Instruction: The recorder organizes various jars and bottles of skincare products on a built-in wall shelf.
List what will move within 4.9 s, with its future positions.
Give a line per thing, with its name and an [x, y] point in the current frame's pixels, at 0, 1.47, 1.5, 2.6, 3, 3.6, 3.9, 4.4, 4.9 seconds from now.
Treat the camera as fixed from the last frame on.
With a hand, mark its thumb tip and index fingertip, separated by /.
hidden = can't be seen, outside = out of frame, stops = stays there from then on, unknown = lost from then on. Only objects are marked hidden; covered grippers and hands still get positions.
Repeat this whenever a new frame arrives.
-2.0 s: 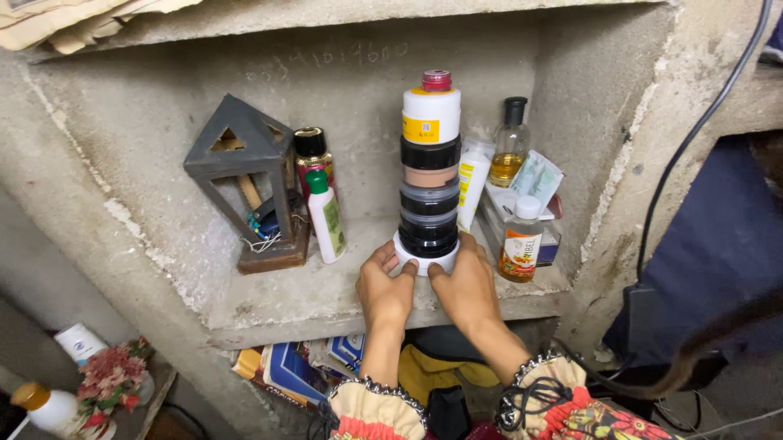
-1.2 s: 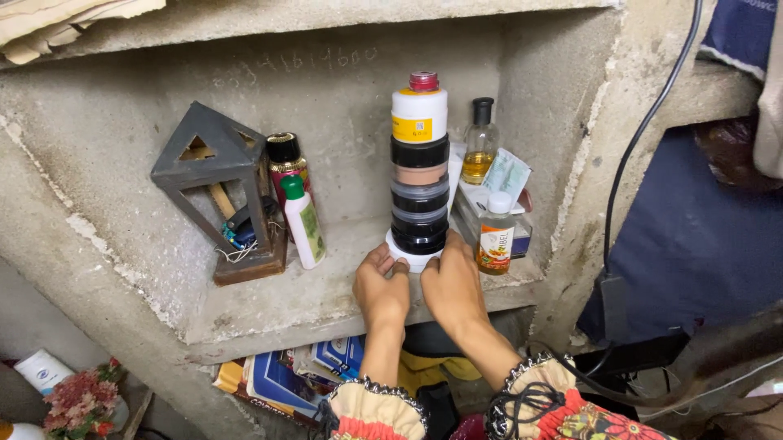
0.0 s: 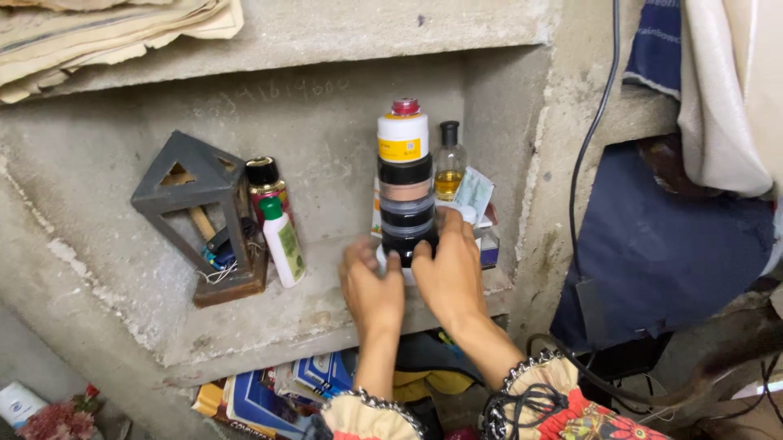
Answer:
stack of cream jars with yellow label and small red pot: [404, 152] [403, 146] [403, 146] [343, 175] [332, 207] [350, 240] [353, 247] [355, 251] [364, 257]
left hand: [396, 260]/[371, 247] [428, 186]/[381, 171] [428, 186]/[381, 170] [372, 213]/[323, 198] [363, 245]/[315, 233] [378, 273]/[326, 258] [379, 280]/[332, 263] [381, 284]/[337, 277] [383, 283]/[327, 261]
right hand: [428, 242]/[440, 209] [453, 194]/[443, 184] [453, 194]/[443, 184] [444, 213]/[434, 197] [443, 222]/[432, 202] [411, 237]/[401, 216] [395, 266]/[390, 238] [398, 280]/[390, 251] [392, 258]/[391, 239]

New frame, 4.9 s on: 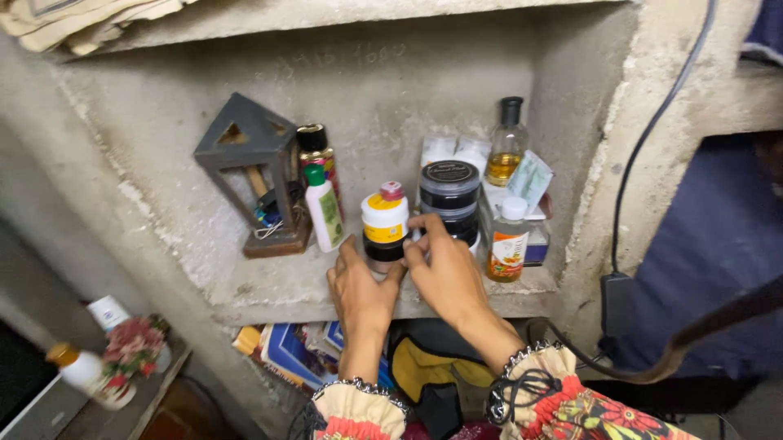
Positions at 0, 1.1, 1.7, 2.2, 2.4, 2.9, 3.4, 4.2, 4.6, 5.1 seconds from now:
white bottle with green cap and label: hidden outside outside outside outside [240, 437] [354, 388] outside outside [285, 372]
yellow and grey cloth: [434, 364] [434, 364] [434, 364] [434, 364] [434, 364] [438, 380] [421, 355] [340, 412] outside [359, 362]
left hand: [401, 267]/[347, 237] outside outside outside outside [232, 386]/[221, 376] [347, 355]/[334, 338] [266, 349]/[284, 339] [253, 365]/[234, 373] [296, 398]/[302, 367]
right hand: [409, 244]/[412, 223] [154, 427]/[152, 421] outside outside [150, 433]/[150, 421] [377, 358]/[415, 325] [422, 336]/[440, 319] [305, 374]/[298, 326] [268, 393]/[256, 370] [344, 301]/[339, 288]

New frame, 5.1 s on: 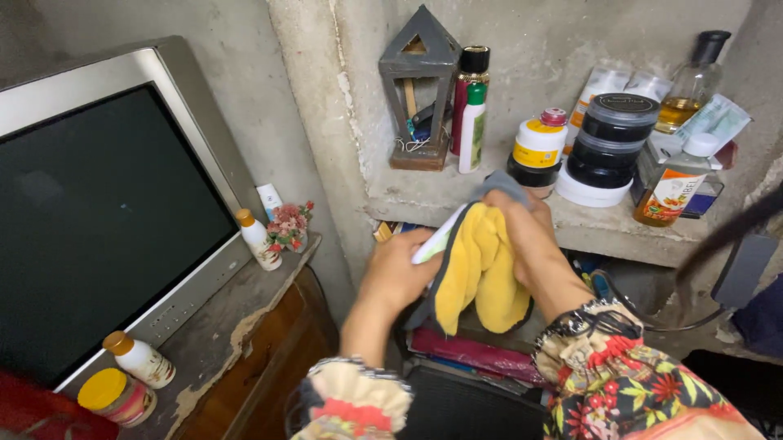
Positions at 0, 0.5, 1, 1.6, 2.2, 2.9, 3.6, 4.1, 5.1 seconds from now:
white bottle with green cap and label: [438, 240] [453, 175] [440, 177] [461, 145] [451, 133] [462, 127] stops
yellow and grey cloth: [480, 259] [479, 250] [492, 251] [516, 231] [522, 243] [517, 238] [393, 244] [308, 265] [306, 260]
left hand: [444, 258]/[444, 244] [436, 194]/[430, 196] [429, 169]/[446, 192] [477, 145]/[467, 148] [472, 142]/[454, 134] [470, 158]/[429, 137] [330, 216]/[298, 211] [265, 239]/[236, 227] [256, 220]/[235, 221]
right hand: [490, 198]/[485, 189] [485, 185]/[471, 179] [493, 181]/[477, 193] [519, 168]/[517, 156] [516, 178]/[527, 158] [513, 177]/[530, 156] [389, 196]/[392, 178] [289, 230]/[296, 209] [294, 230]/[295, 212]

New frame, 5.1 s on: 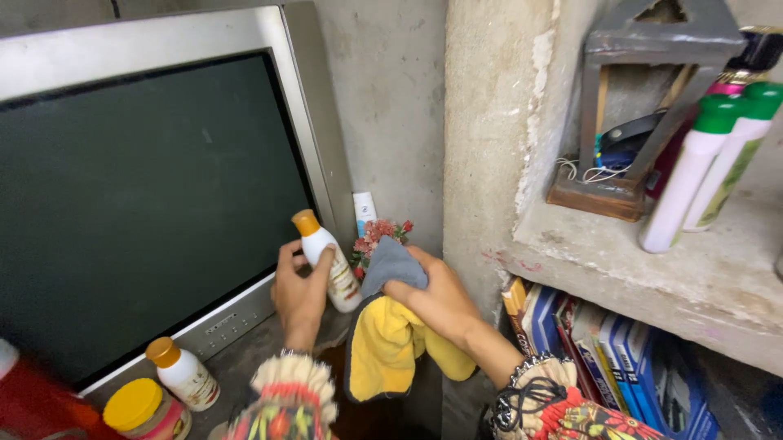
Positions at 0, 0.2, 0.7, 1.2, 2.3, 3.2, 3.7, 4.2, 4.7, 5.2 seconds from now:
yellow and grey cloth: [391, 328] [418, 321] [697, 403] outside outside outside outside outside outside outside
tall white lotion bottle with orange cap: [327, 262] [354, 292] [584, 434] outside outside outside outside outside outside outside
left hand: [333, 252]/[305, 247] [337, 254]/[352, 264] [634, 323]/[634, 317] outside outside outside outside outside outside outside
right hand: [390, 286]/[391, 254] [418, 260]/[414, 231] [650, 259]/[614, 242] outside outside outside outside outside outside outside

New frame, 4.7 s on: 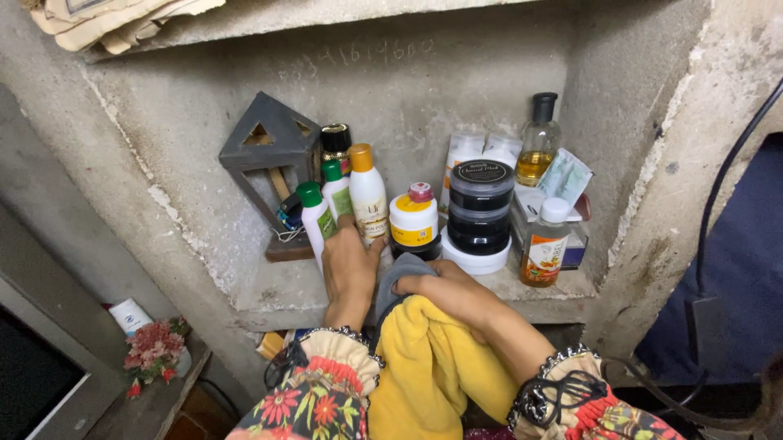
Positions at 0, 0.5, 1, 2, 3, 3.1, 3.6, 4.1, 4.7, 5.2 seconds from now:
yellow and grey cloth: [428, 354] [448, 342] [445, 341] [441, 340] [444, 344] [447, 346] [407, 319] [390, 298] [420, 326] [430, 354]
tall white lotion bottle with orange cap: [368, 202] [368, 191] [373, 182] [376, 172] [374, 171] [376, 172] [368, 194] [360, 199] [351, 206] [363, 189]
left hand: [384, 239]/[356, 223] [382, 242]/[355, 228] [380, 227]/[361, 222] [372, 233]/[374, 205] [382, 161]/[358, 151] [384, 163]/[362, 156] [382, 190]/[356, 179] [330, 212]/[333, 185] [365, 207]/[347, 195] [371, 182]/[351, 173]
right hand: [401, 285]/[394, 287] [404, 283]/[422, 267] [404, 283]/[427, 268] [407, 280]/[420, 270] [411, 287]/[421, 270] [413, 288]/[425, 268] [405, 239]/[414, 208] [357, 199]/[393, 193] [374, 242]/[407, 216] [391, 275]/[413, 249]

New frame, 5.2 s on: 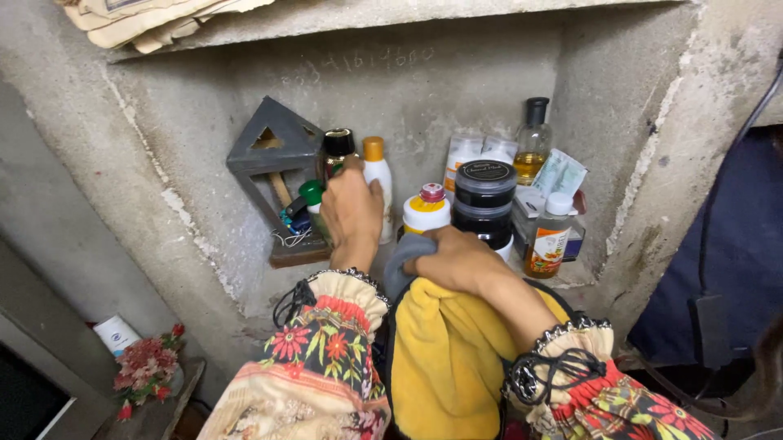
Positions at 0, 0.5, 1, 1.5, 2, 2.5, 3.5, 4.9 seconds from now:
yellow and grey cloth: [447, 342] [453, 340] [459, 344] [464, 338] [468, 337] [465, 340] outside outside
left hand: [381, 180]/[361, 171] [375, 189]/[371, 172] [378, 226]/[389, 194] [385, 239]/[394, 213] [383, 243]/[395, 223] [380, 237]/[385, 223] [219, 393]/[229, 367] outside
right hand: [407, 268]/[423, 243] [412, 278]/[424, 254] [414, 290]/[427, 264] [421, 289]/[427, 268] [424, 287]/[429, 265] [423, 289]/[429, 265] [297, 375]/[298, 348] outside

